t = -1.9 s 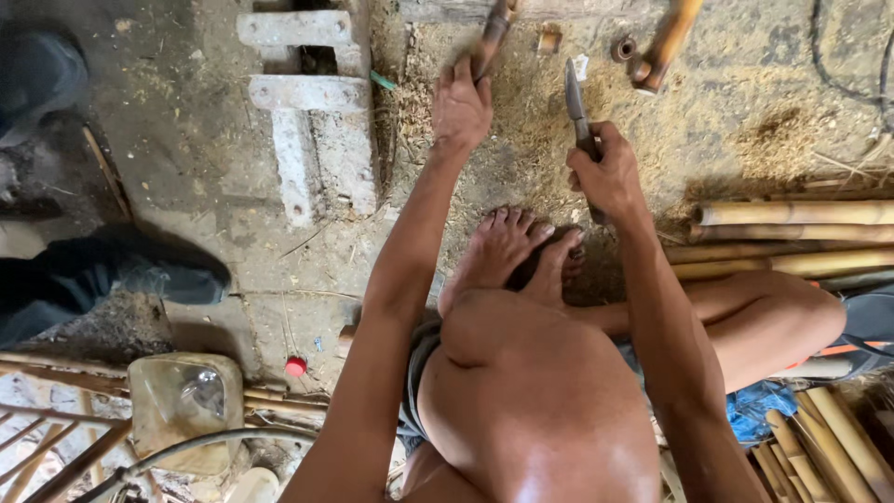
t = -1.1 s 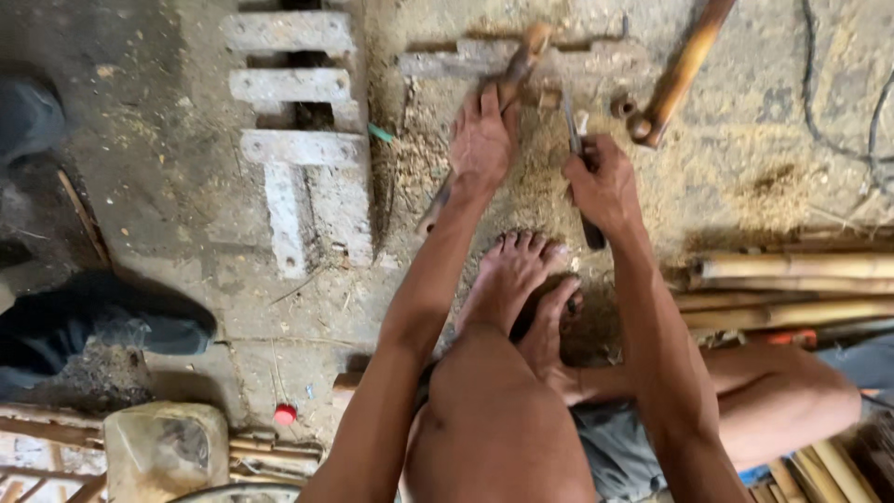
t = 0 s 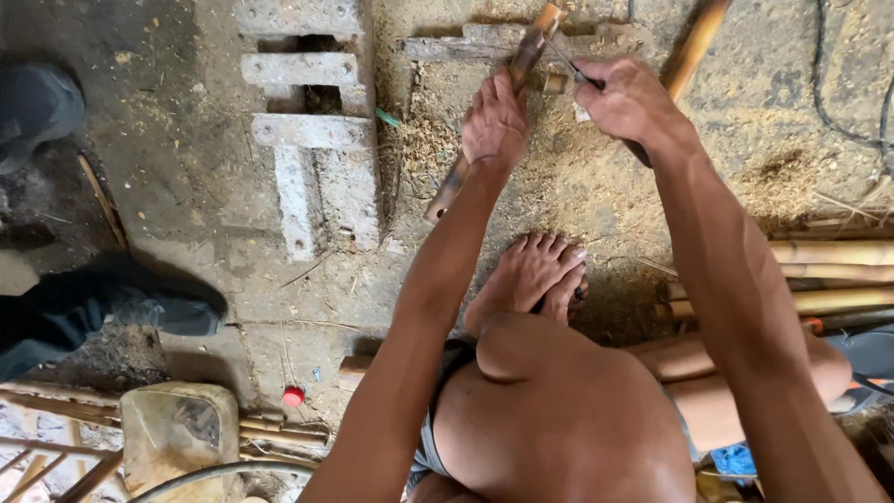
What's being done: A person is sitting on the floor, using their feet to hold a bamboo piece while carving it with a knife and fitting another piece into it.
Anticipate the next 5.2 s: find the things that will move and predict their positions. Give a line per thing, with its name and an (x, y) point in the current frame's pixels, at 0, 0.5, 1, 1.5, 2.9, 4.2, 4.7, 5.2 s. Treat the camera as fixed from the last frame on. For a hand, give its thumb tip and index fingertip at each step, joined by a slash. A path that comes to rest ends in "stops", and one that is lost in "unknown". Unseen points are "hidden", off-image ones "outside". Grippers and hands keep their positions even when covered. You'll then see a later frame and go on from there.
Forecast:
carving knife with dark handle: (603, 101) (604, 87) (597, 88) (604, 119) (600, 133) (587, 91) (590, 87) (619, 86)
left hand: (522, 90)/(500, 72) (527, 93)/(502, 72) (526, 91)/(502, 75) (523, 91)/(504, 76) (526, 81)/(505, 70) (531, 77)/(513, 91) stops
right hand: (576, 93)/(575, 66) (588, 70)/(582, 43) (575, 83)/(577, 63) (568, 90)/(575, 70) (599, 126)/(601, 112) (571, 81)/(580, 97) (582, 83)/(585, 93) (599, 83)/(608, 107)

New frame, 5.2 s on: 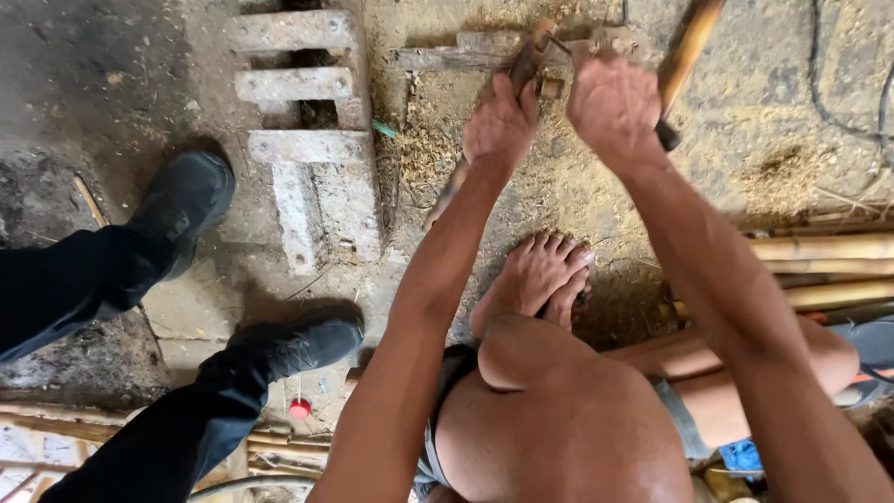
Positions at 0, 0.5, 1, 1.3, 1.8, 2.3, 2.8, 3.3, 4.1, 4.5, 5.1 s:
scorched bamboo tube with side hole: (490, 124) (490, 125) (491, 133) (490, 129) (491, 127) (488, 128) (481, 137) (478, 144) (481, 137) stops
carving knife with dark handle: (612, 91) (613, 90) (640, 79) (635, 77) (650, 29) (642, 64) (641, 58) (643, 62) (655, 30) (645, 50) (597, 141)
left hand: (527, 85)/(511, 97) (527, 85)/(510, 99) (526, 89)/(509, 98) (526, 89)/(507, 99) (528, 89)/(508, 97) (528, 86)/(507, 94) (528, 77)/(503, 80) (532, 88)/(502, 86) (533, 87)/(506, 94) (531, 86)/(500, 84) (528, 85)/(501, 86)
right hand: (592, 88)/(601, 112) (579, 79)/(587, 67) (605, 61)/(626, 98) (589, 74)/(615, 99) (599, 47)/(617, 76) (609, 71)/(580, 61) (585, 66)/(605, 90) (583, 66)/(596, 81) (609, 50)/(599, 66) (593, 51)/(613, 79) (587, 143)/(591, 97)

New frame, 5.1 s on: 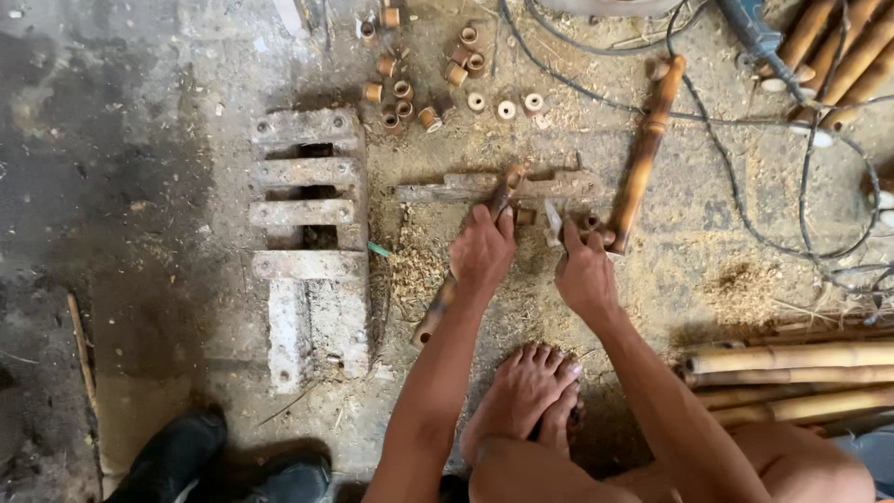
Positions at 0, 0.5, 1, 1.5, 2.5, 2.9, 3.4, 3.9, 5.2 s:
carving knife with dark handle: (571, 260) (574, 267) (576, 280) (578, 281) (578, 281) (578, 281) (578, 281) (572, 274) (560, 239)
right hand: (562, 261)/(562, 224) (550, 292)/(558, 290) (573, 332)/(569, 313) outside/(666, 434) (718, 484)/(677, 447) outside/(702, 444) outside/(686, 492) (583, 290)/(590, 271) (540, 225)/(535, 212)

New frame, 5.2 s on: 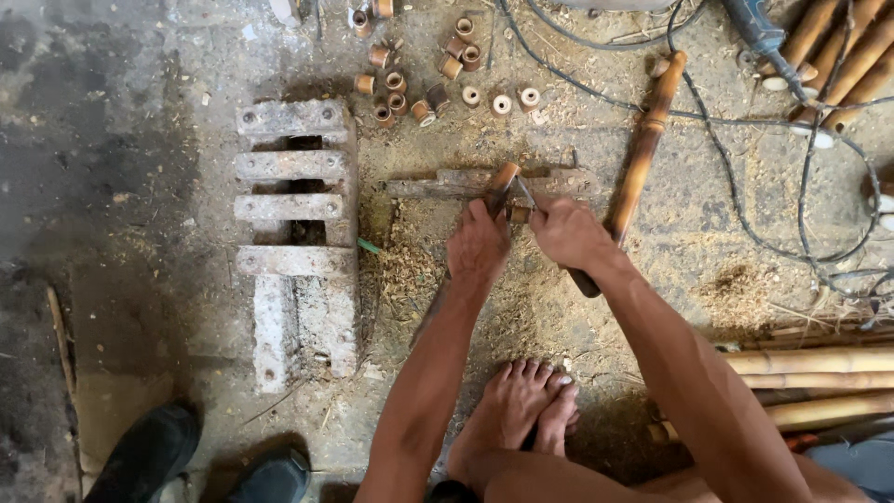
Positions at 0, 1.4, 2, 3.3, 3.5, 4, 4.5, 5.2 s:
scorched bamboo tube with side hole: (465, 254) (464, 254) (463, 254) (503, 236) (509, 235) (514, 238) (519, 243) (523, 230)
carving knife with dark handle: (556, 238) (555, 241) (554, 236) (583, 270) stops
short bamboo plug: (520, 215) (520, 215) (520, 215) (557, 181) (574, 181) (572, 179) (573, 183) (546, 243)
left hand: (507, 216)/(484, 215) (506, 213)/(484, 215) (504, 212)/(482, 211) (522, 202)/(524, 188) (524, 204)/(529, 191) (528, 208)/(530, 192) (537, 208)/(532, 183) (559, 209)/(546, 191)
right hand: (536, 223)/(531, 210) (539, 214)/(528, 219) (534, 233)/(532, 215) (556, 197)/(559, 169) (566, 190)/(563, 165) (569, 193)/(568, 168) (565, 198)/(564, 176) (562, 270)/(574, 254)

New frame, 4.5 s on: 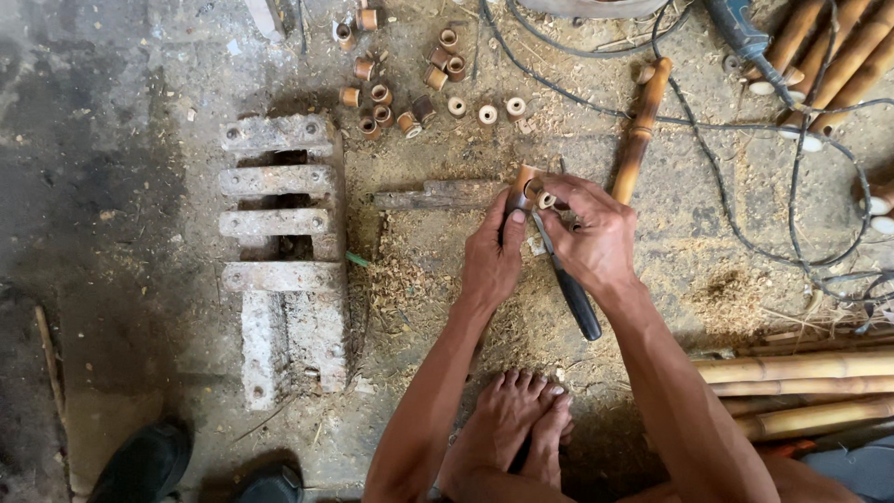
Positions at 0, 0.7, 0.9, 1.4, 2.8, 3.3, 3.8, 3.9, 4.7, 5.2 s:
scorched bamboo tube with side hole: (500, 254) (504, 241) (515, 212) (518, 161) (523, 146) (522, 138) (536, 145) (528, 152) (539, 150) (537, 144)
carving knife with dark handle: (567, 278) (565, 276) (571, 276) (666, 188) (680, 138) (684, 128) (721, 108) (716, 99) (747, 82) (713, 147)
short bamboo plug: (542, 197) (515, 259) (506, 280) stops
left hand: (517, 218)/(512, 193) (538, 219)/(526, 200) (552, 194)/(539, 174) (564, 141)/(550, 129) (555, 123)/(547, 110) (555, 121)/(544, 113) (570, 130)/(556, 117) (568, 125)/(553, 118) (575, 131)/(558, 123) (576, 121)/(553, 123)
right hand: (544, 208)/(543, 186) (548, 278)/(560, 262) (552, 288)/(564, 260) (603, 165)/(605, 182) (560, 108)/(598, 142) (564, 109)/(597, 147) (573, 117)/(610, 151) (575, 114)/(614, 144) (582, 113)/(646, 138) (587, 112)/(637, 163)

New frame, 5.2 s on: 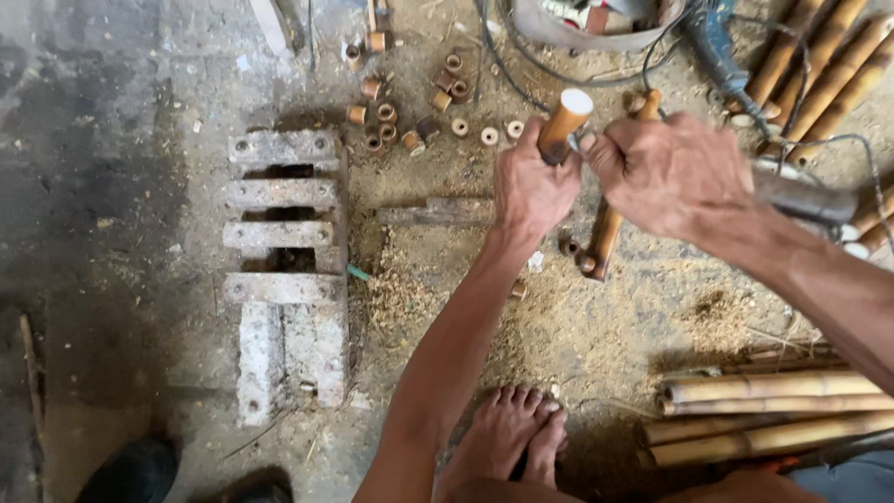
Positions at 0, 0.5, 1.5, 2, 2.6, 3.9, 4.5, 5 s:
scorched bamboo tube with side hole: (543, 165) (545, 176) (537, 164) (564, 184) (577, 185) (547, 221) (554, 185) (545, 180)
carving knife with dark handle: (712, 175) (690, 182) (693, 233) (721, 265) (743, 256) (692, 219) (704, 229) (668, 215)
left hand: (581, 145)/(559, 146) (580, 147)/(556, 144) (581, 152)/(569, 125) (630, 198)/(595, 165) (645, 190)/(603, 163) (612, 174)/(584, 181) (592, 176)/(586, 169) (570, 170)/(558, 161)
right hand: (594, 138)/(639, 186) (599, 146)/(629, 191) (652, 200)/(622, 197) (633, 196)/(605, 215) (651, 171)/(634, 215) (648, 185)/(651, 228) (620, 167)/(627, 219) (607, 168)/(612, 227)

